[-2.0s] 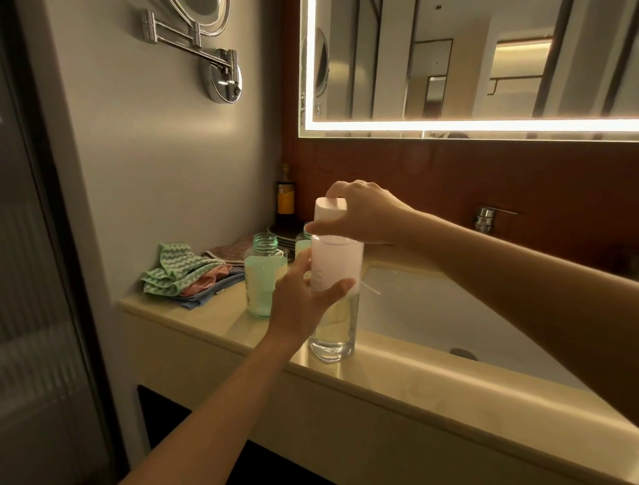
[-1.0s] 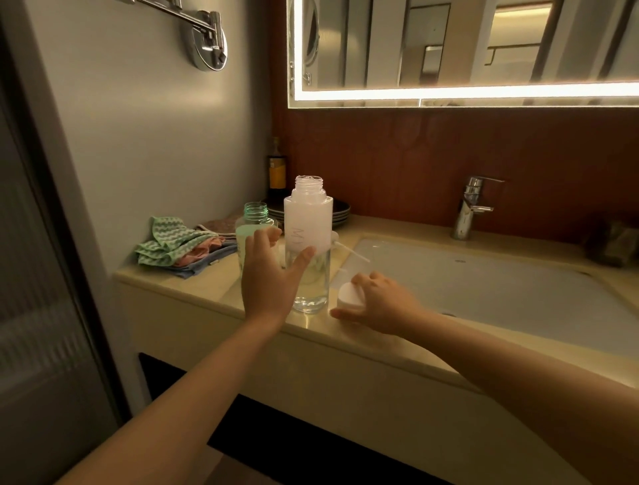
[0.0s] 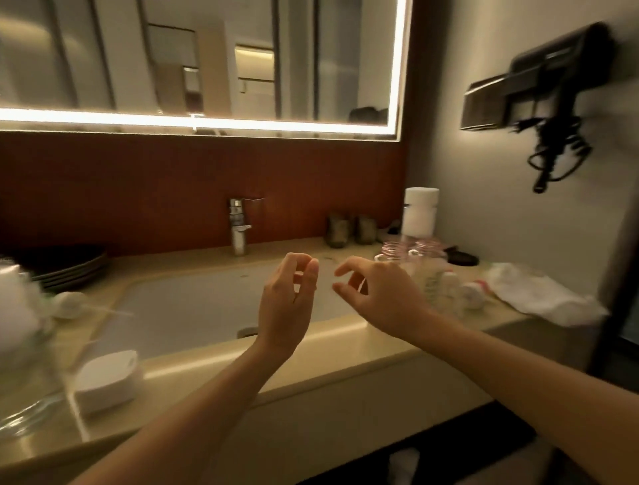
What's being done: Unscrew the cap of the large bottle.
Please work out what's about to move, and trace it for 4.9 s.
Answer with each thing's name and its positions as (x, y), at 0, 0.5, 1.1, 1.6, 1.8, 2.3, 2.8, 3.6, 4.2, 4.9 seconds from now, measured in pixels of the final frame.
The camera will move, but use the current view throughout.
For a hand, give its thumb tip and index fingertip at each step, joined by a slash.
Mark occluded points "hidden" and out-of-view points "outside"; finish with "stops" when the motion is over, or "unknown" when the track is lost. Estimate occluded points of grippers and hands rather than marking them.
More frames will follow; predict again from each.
tall clear pinkish bottle: (418, 226) (417, 223) (410, 235) (361, 209) (328, 221) (301, 290) (305, 294) stops
small pinkish-white cap: (421, 197) (421, 192) (412, 196) (361, 158) (326, 161) (298, 216) stops
left hand: (316, 261)/(316, 265) (356, 188)/(357, 193) (384, 198)/(399, 180) (339, 170)/(352, 146) (301, 171)/(317, 146) (276, 219)/(287, 199) (279, 243)/(265, 206) (324, 282)/(292, 250) stops
right hand: (328, 281)/(328, 268) (423, 209)/(445, 206) (403, 225)/(410, 213) (350, 192)/(361, 178) (315, 198)/(327, 185) (285, 261)/(301, 240) (300, 235)/(317, 223) (278, 208)/(285, 184) (271, 211)/(282, 184) (271, 222)/(287, 204)

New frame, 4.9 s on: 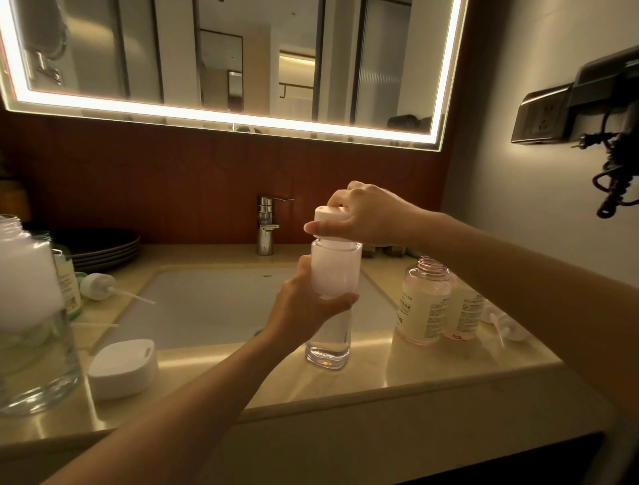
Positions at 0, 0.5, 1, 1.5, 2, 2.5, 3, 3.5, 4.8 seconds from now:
right hand: (305, 222)/(323, 205) (305, 219)/(320, 201) (301, 221)/(319, 205) (301, 216)/(323, 199) (301, 218)/(330, 209) (300, 212)/(331, 202) (303, 218)/(313, 198) (304, 217)/(315, 205) (303, 207)/(317, 188)

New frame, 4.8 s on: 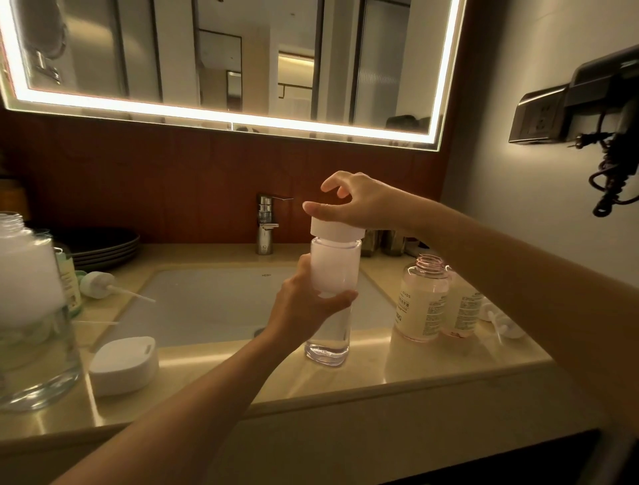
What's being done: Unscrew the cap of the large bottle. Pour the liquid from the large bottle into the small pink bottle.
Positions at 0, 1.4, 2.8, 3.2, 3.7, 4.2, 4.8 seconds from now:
tall clear pinkish bottle: (332, 300) (332, 297) (335, 291) (334, 289) (313, 270) (274, 264) (273, 252)
small pinkish-white cap: (336, 224) (352, 202) (398, 341) stops
small pink bottle: (421, 299) (421, 299) (428, 299) (418, 298) (387, 269) (332, 306) (332, 306)
left hand: (354, 289)/(322, 251) (355, 291)/(321, 252) (358, 287)/(326, 250) (358, 287)/(325, 247) (338, 272)/(305, 230) (294, 278)/(272, 226) (289, 278)/(281, 224)
right hand: (303, 204)/(317, 186) (328, 190)/(347, 174) (403, 269)/(452, 257) (395, 280)/(438, 263) (363, 259)/(401, 230) (305, 294)/(341, 259) (304, 295)/(343, 263)

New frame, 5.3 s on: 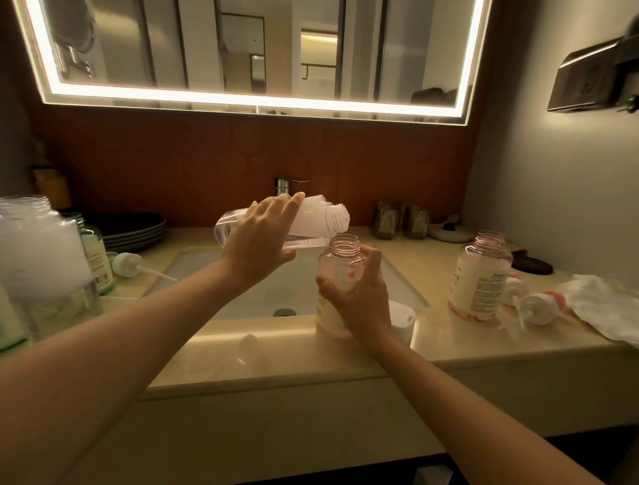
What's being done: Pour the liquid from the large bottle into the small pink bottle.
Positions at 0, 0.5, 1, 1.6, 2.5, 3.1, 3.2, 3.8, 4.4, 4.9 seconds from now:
left hand: (289, 260)/(293, 202) (282, 256)/(293, 199) (279, 255)/(292, 199) stops

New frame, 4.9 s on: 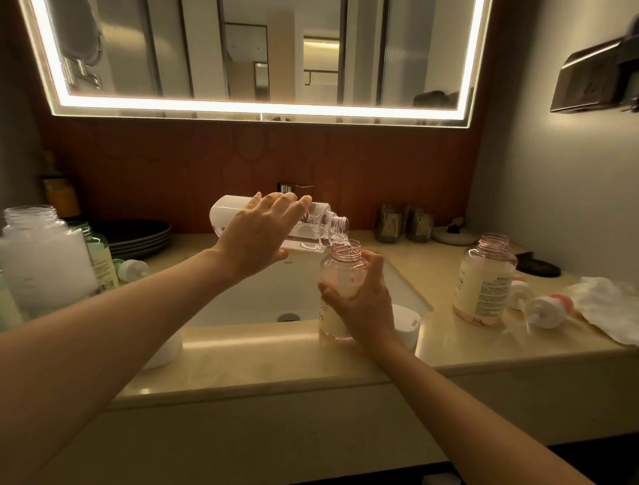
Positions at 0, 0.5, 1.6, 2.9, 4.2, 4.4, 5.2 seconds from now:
tall clear pinkish bottle: (279, 223) (278, 222) (278, 222) (278, 222) (363, 251) (368, 252) (383, 248)
small pink bottle: (343, 292) (344, 292) (344, 293) (344, 294) (430, 247) stops
left hand: (280, 256)/(298, 201) (279, 255)/(299, 201) (279, 256)/(298, 201) (277, 256)/(297, 203) (382, 252)/(363, 224) (387, 254)/(369, 224) (406, 253)/(384, 215)
right hand: (317, 283)/(356, 250) (316, 283)/(356, 250) (316, 284)/(356, 250) (316, 284)/(355, 250) (409, 236)/(446, 222) (409, 231)/(456, 211) (461, 248)/(521, 225)

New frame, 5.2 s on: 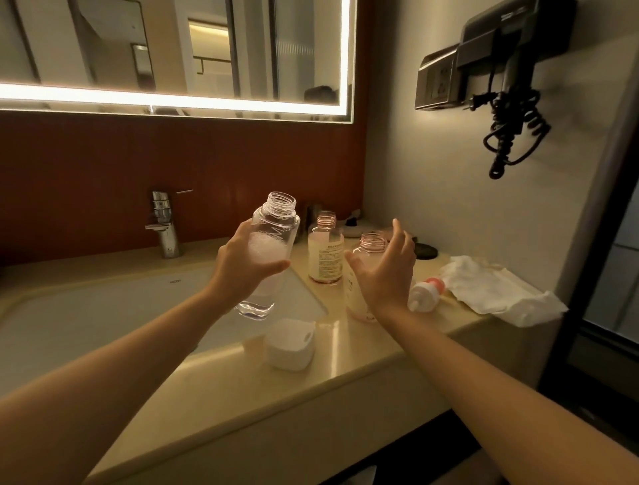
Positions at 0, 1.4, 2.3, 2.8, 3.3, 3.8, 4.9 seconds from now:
tall clear pinkish bottle: (267, 257) (127, 277) (110, 256) (108, 248) (108, 244) stops
small pink bottle: (366, 277) (218, 313) stops
left hand: (291, 260)/(265, 220) (150, 299)/(132, 231) (132, 292)/(131, 222) (128, 287)/(131, 218) (124, 282)/(133, 216) stops
right hand: (345, 247)/(395, 219) (159, 317)/(212, 273) stops

